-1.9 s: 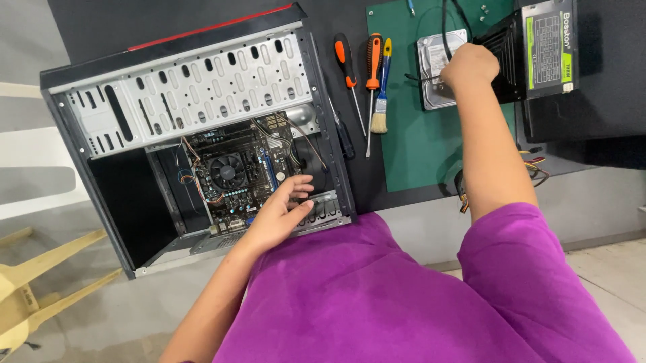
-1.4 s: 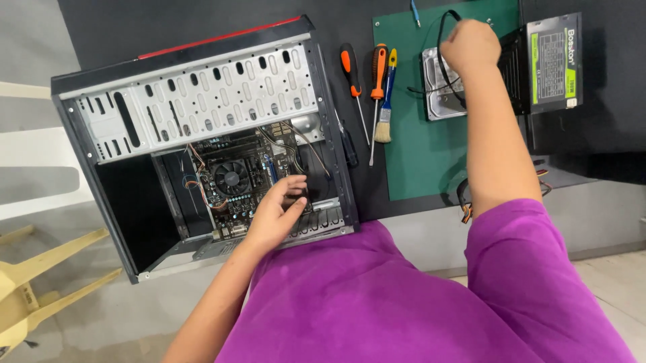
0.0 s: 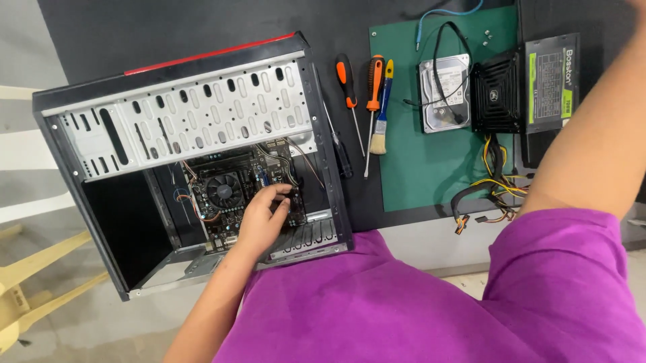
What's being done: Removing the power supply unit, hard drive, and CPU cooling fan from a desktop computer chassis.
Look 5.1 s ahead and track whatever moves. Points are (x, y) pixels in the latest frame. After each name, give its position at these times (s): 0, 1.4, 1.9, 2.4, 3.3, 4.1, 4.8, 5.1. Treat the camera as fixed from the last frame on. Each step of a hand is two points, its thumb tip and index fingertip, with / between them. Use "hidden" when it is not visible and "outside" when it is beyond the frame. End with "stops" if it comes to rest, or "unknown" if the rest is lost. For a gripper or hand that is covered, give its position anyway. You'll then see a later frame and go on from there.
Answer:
left hand: (286, 200)/(290, 188) (309, 199)/(311, 188) (311, 199)/(311, 191) (309, 194)/(311, 185) (97, 211)/(75, 201) (156, 200)/(159, 204) (186, 163)/(178, 166) (188, 160)/(177, 173)

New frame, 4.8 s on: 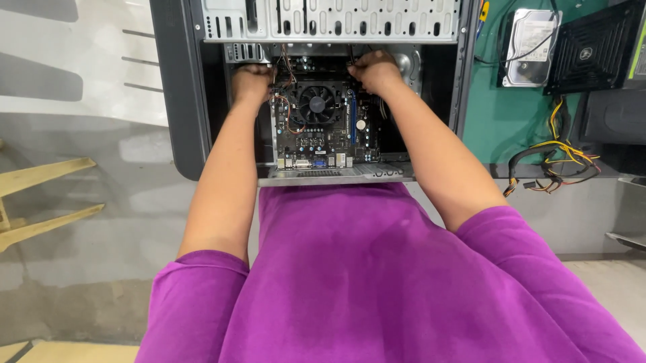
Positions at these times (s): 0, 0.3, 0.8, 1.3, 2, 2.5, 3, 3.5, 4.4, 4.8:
green RAM stick: (313, 69) (313, 69) (313, 69) (313, 69) (313, 63) (375, 95) (496, 108) (495, 64) (521, 35) (529, 31)
left hand: (274, 73)/(267, 73) (271, 72)/(263, 81) (263, 80)/(273, 77) (261, 81)/(260, 74) (257, 95)/(257, 87) (262, 90)/(262, 87) (262, 91)/(263, 88) (258, 95)/(258, 93) (257, 96)/(259, 99) (260, 96)/(261, 100)
right hand: (347, 69)/(354, 70) (354, 70)/(350, 73) (362, 73)/(348, 69) (359, 71)/(349, 68) (327, 73)/(321, 66) (390, 110)/(390, 103) (493, 121)/(495, 118) (486, 79)/(490, 78) (480, 62)/(498, 57) (482, 62)/(496, 59)

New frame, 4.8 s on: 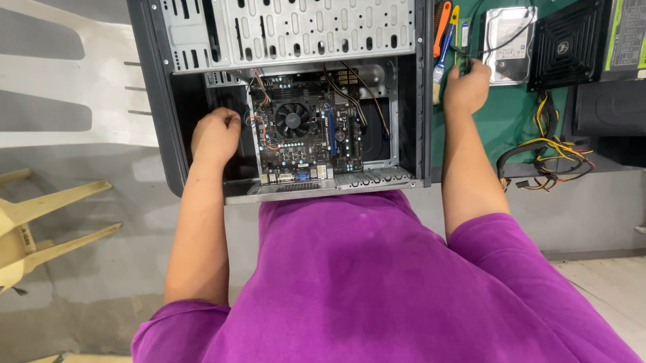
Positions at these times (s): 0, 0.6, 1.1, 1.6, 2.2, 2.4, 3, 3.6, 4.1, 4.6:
green RAM stick: (463, 42) (462, 73) stops
blue and yellow paintbrush: (444, 54) (443, 50) (433, 10) hidden hidden hidden hidden hidden hidden hidden
left hand: (234, 118)/(237, 122) (236, 119)/(237, 120) (234, 119)/(237, 122) (245, 115)/(237, 126) (336, 140)/(340, 138) (335, 143)/(339, 138) (333, 146)/(336, 139) (342, 159)/(347, 143) (332, 140)/(331, 136) (329, 128)/(329, 136)
right hand: (458, 65)/(472, 61) (446, 85)/(460, 72) (423, 70)/(429, 57) (441, 31)/(446, 19) (403, 62)/(404, 48) stops

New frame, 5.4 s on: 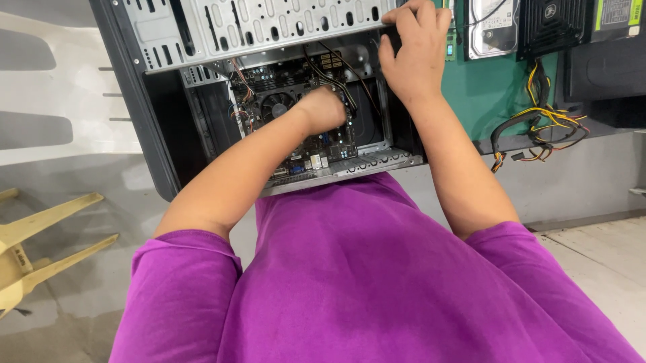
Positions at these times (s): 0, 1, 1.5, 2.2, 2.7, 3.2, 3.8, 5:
left hand: (323, 115)/(322, 123) (333, 122)/(337, 114) (328, 124)/(333, 117) (333, 126)/(330, 112) (334, 121)/(334, 117) (329, 131)/(333, 121) (320, 108)/(319, 103) (302, 126)/(299, 123)
right hand: (389, 37)/(388, 22) (389, 40)/(388, 22) (387, 40)/(386, 22) (385, 43)/(388, 24) (387, 43)/(388, 24) (387, 44)/(387, 24) (348, 90)/(354, 89) (328, 119)/(333, 115)

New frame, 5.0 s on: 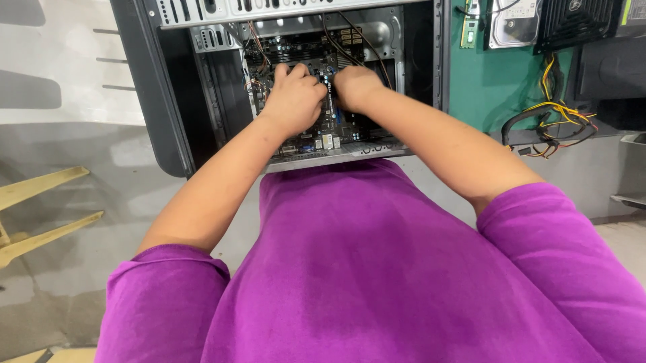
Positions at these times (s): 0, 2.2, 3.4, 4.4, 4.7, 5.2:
left hand: (317, 102)/(315, 100) (277, 78)/(271, 64) (240, 82)/(252, 85) (246, 85)/(250, 86) (243, 80)/(247, 83) (264, 123)/(259, 128)

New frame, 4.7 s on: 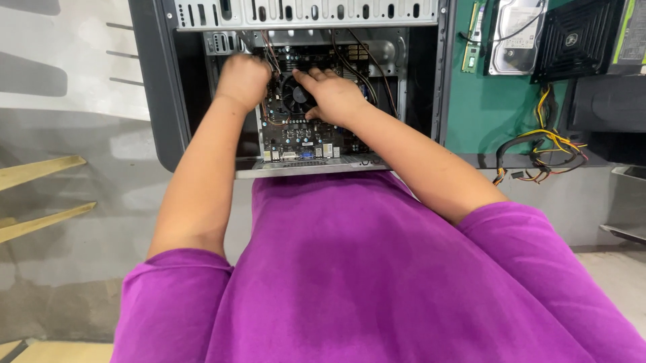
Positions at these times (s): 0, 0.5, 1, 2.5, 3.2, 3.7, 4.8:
black CPU cooling fan: (299, 94) (299, 94) (299, 94) (301, 95) (299, 96) (305, 79) (431, 90)
left hand: (252, 81)/(255, 84) (269, 124)/(263, 129) (272, 100)/(272, 115) (271, 104)/(274, 97) (268, 103)/(270, 98) (274, 92)/(277, 75) (389, 96)/(391, 82)
right hand: (308, 119)/(295, 70) (305, 116)/(294, 71) (320, 96)/(327, 83) (339, 105)/(338, 104) (328, 105)/(325, 92) (334, 91)/(330, 76) (456, 109)/(467, 87)

